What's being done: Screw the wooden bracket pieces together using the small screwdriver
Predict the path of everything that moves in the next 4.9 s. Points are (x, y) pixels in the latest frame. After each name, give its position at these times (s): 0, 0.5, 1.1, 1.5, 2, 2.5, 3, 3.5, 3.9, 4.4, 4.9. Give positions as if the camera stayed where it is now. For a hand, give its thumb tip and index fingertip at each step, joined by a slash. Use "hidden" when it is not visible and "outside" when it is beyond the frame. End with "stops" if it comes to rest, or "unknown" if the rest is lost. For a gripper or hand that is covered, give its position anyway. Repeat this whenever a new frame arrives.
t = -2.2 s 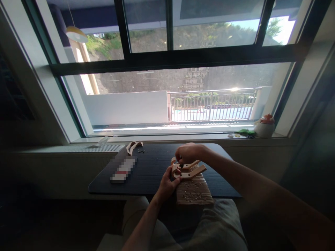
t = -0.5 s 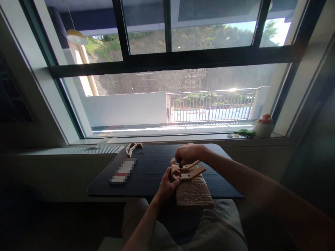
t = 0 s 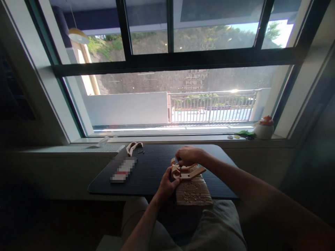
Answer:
small black screwdriver: (180, 165) (180, 165) (180, 166) (180, 165) (180, 164) (179, 164) (179, 162) (184, 160) (187, 154) (192, 152) (179, 165)
right hand: (181, 165)/(180, 162) (182, 163)/(179, 163) (180, 166)/(177, 164) (179, 165)/(179, 163) (181, 162)/(177, 162) (177, 161)/(178, 160) (174, 159)/(175, 157) (181, 158)/(180, 153) (185, 152)/(185, 153) (192, 158)/(189, 156) (178, 160)/(177, 158)

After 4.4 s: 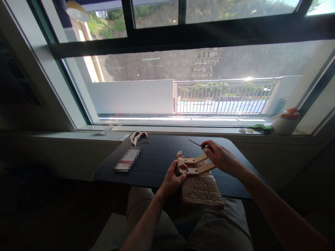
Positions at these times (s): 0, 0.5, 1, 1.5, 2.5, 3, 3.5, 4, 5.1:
small black screwdriver: (203, 146) (186, 158) (186, 154) (186, 158) (185, 154) (186, 159) (186, 155) (188, 159) (188, 160)
left hand: (187, 173)/(186, 166) (187, 173)/(184, 161) (187, 173)/(182, 160) (188, 174)/(182, 159) (186, 173)/(181, 160) (186, 174)/(181, 161) (186, 174)/(182, 162) stops
right hand: (203, 152)/(199, 150) (185, 153)/(185, 151) (184, 153)/(184, 151) (183, 155)/(184, 154) (183, 154)/(184, 152) (184, 156)/(183, 154) stops

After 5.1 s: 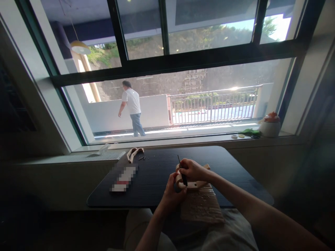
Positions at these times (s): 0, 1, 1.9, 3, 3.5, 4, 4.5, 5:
small black screwdriver: (183, 173) (194, 188) (193, 169) (185, 175) (186, 173) (186, 171) stops
right hand: (180, 169)/(180, 168) (200, 197)/(189, 189) (193, 174)/(191, 173) (190, 178)/(187, 177) (189, 177)/(185, 171) (188, 167)/(186, 168) (189, 168)/(188, 166) (186, 164)/(186, 165)

